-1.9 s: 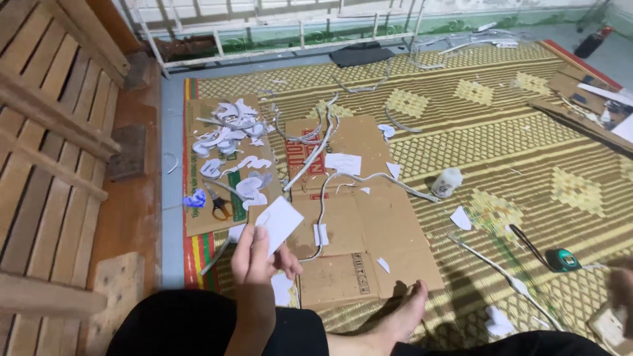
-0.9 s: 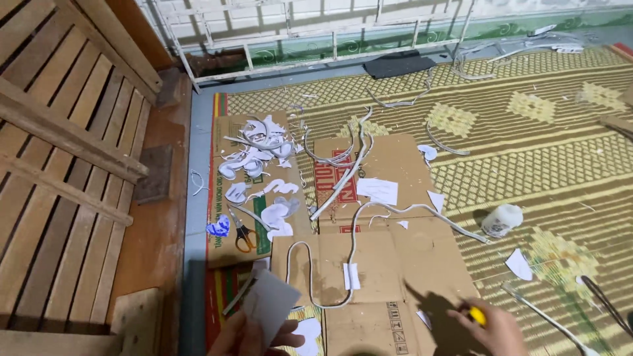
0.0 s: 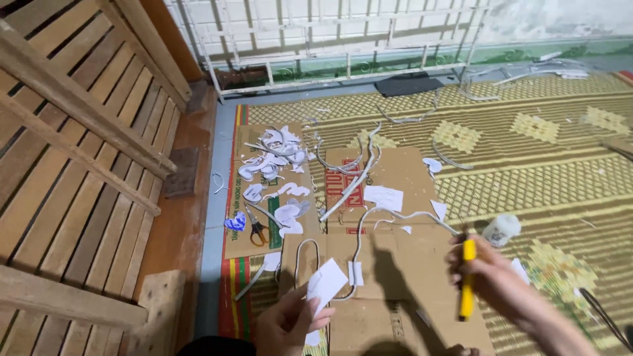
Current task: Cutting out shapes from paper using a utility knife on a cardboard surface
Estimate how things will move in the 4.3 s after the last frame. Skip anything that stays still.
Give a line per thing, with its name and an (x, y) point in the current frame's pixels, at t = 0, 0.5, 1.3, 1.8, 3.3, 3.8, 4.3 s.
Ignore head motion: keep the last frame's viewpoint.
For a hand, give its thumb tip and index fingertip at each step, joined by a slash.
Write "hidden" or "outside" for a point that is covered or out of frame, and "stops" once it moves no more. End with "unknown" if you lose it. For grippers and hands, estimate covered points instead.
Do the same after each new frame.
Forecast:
white paper piece with pen outline: (326, 283) (351, 247) (343, 266) (347, 271) (346, 300) (362, 288) (353, 278)
yellow and black utility knife: (467, 275) (474, 247) (374, 305) (376, 307) (385, 295) (402, 282) hidden
left hand: (317, 302)/(317, 287) (342, 265)/(343, 249) (344, 278)/(344, 273) (349, 284)/(349, 286) (350, 291)/(347, 287) (365, 289)/(363, 285) (347, 282)/(351, 277)
right hand: (466, 274)/(462, 244) (466, 263)/(466, 218) (361, 308)/(369, 303) (363, 311)/(370, 307) (356, 302)/(363, 302) (374, 286)/(375, 295) (374, 297)/(367, 305)

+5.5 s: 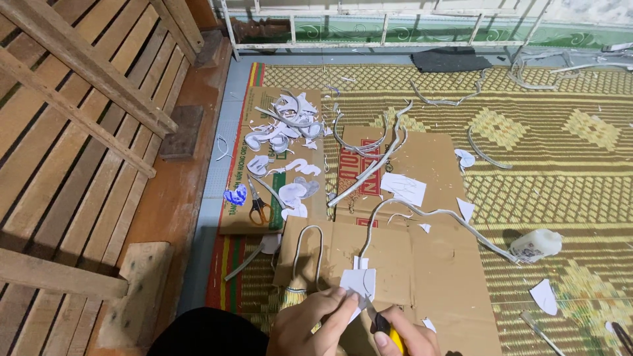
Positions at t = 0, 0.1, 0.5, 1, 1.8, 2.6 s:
yellow and black utility knife: (386, 330) (386, 330) (385, 331) (385, 330) (385, 324) (374, 320)
left hand: (353, 305)/(357, 295) (354, 307)/(358, 295) (356, 304)/(357, 296) (354, 319)/(355, 302) (350, 327)/(355, 305) (342, 305)/(350, 288)
right hand: (378, 332)/(380, 336) (377, 333)/(379, 336) (376, 333)/(380, 336) (375, 331)/(381, 336) (374, 325)/(380, 326) (362, 322)/(370, 321)

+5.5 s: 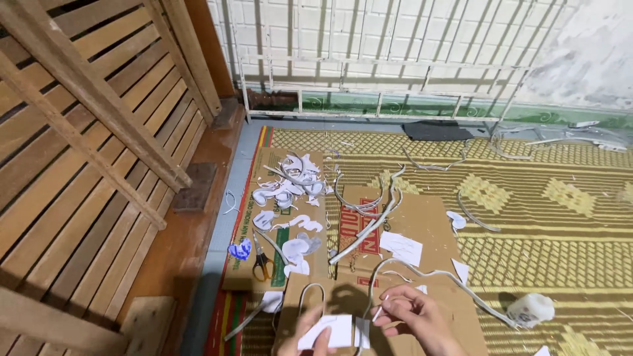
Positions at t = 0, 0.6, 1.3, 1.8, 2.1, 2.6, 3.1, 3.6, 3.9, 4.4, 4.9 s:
white paper piece with pen outline: (328, 331) (349, 335) (339, 325) (350, 332) (353, 332) (360, 343) (361, 342) (362, 342) (361, 341) (368, 346) (372, 350)
yellow and black utility knife: hidden (437, 332) (429, 313) (439, 322) (447, 329) (446, 329) (447, 329) (447, 329) (450, 329) (444, 332) (443, 337)
thin white paper strip: (380, 309) (365, 327) (348, 311) (363, 319) (366, 321) (379, 333) (381, 333) (382, 337) (383, 337) (387, 341) (391, 349)
left hand: (331, 327)/(323, 311) (357, 338)/(359, 329) (339, 318)/(344, 318) (355, 327)/(356, 327) (356, 330)/(357, 328) (369, 340)/(370, 337) (368, 340)/(369, 337) (368, 342)/(368, 338) (368, 341)/(367, 336) (377, 348)/(376, 343) (379, 353)/(381, 346)
right hand: (386, 302)/(383, 298) (406, 326)/(404, 308) (424, 329)/(421, 322) unknown

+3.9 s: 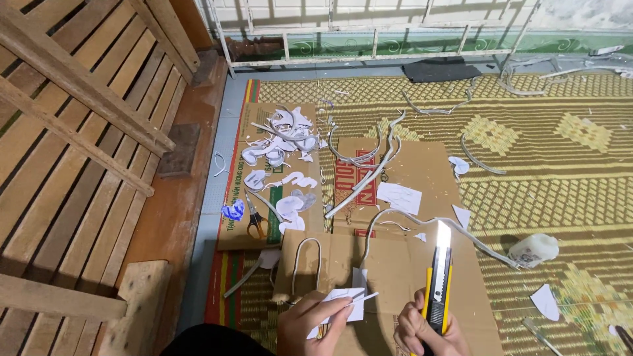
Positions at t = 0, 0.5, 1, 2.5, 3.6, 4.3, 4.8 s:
white paper piece with pen outline: (342, 305) (349, 309) (354, 312) (351, 310) (349, 306) (347, 307) (343, 296)
yellow and black utility knife: (438, 285) (433, 287) (432, 292) (429, 291) (515, 279) (502, 277) (395, 300)
thin white paper strip: (365, 299) (370, 302) (377, 308) (372, 306) (457, 310) (441, 297) hidden
left hand: (349, 304)/(348, 300) (360, 310)/(358, 306) (362, 314)/(363, 308) (357, 311)/(358, 309) (341, 297)/(350, 296) (349, 310)/(342, 299) (336, 295)/(329, 289)
right hand: (407, 318)/(416, 308) (398, 323)/(412, 307) (396, 314)/(407, 299) (399, 316)/(408, 307) (473, 309)/(487, 302) (458, 292)/(472, 289) (404, 321)/(380, 318)

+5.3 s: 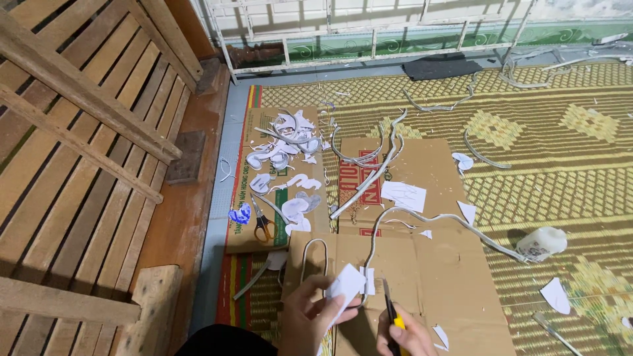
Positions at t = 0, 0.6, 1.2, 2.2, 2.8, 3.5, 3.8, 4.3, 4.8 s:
white paper piece with pen outline: (343, 289) (346, 302) (348, 309) (353, 310) (348, 304) (357, 303) (360, 309) (359, 302) (338, 306)
left hand: (343, 298)/(342, 289) (359, 308)/(358, 289) (368, 319)/(359, 285) (364, 315)/(367, 288) (365, 313)/(357, 280) (355, 303)/(362, 301) (358, 303)/(362, 302) (350, 298)/(357, 305) (355, 297)/(353, 297)
right hand: (390, 328)/(384, 330) (383, 324)/(392, 328) (381, 326)/(395, 326) (381, 324)/(388, 315) (379, 320)/(386, 315) (376, 323)/(391, 329) (372, 320)/(390, 331) (394, 316)/(394, 310) (375, 322)/(385, 326)

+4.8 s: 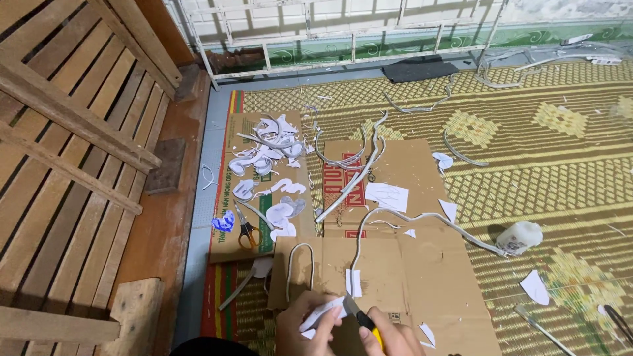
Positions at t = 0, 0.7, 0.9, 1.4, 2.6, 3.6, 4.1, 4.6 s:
white paper piece with pen outline: (321, 313) (339, 323) (329, 307) (327, 312) (336, 315) (344, 319) (350, 318) (340, 306)
yellow and black utility knife: (367, 324) (404, 288) (379, 314) (365, 325) (362, 318) (393, 321) (426, 310) (405, 307)
left hand: (338, 304)/(337, 303) (334, 339)/(335, 323) (333, 305)/(326, 313) (336, 304)/(333, 305) (337, 307)/(339, 307) (352, 317)/(350, 326) (336, 310)/(331, 300) (328, 302)/(326, 288)
right hand: (360, 327)/(371, 330) (396, 296)/(392, 303) (376, 314)/(374, 321) (358, 327)/(368, 331) (356, 319)/(365, 323) (360, 316)/(363, 313) (412, 289)/(410, 292) (380, 301)/(376, 296)

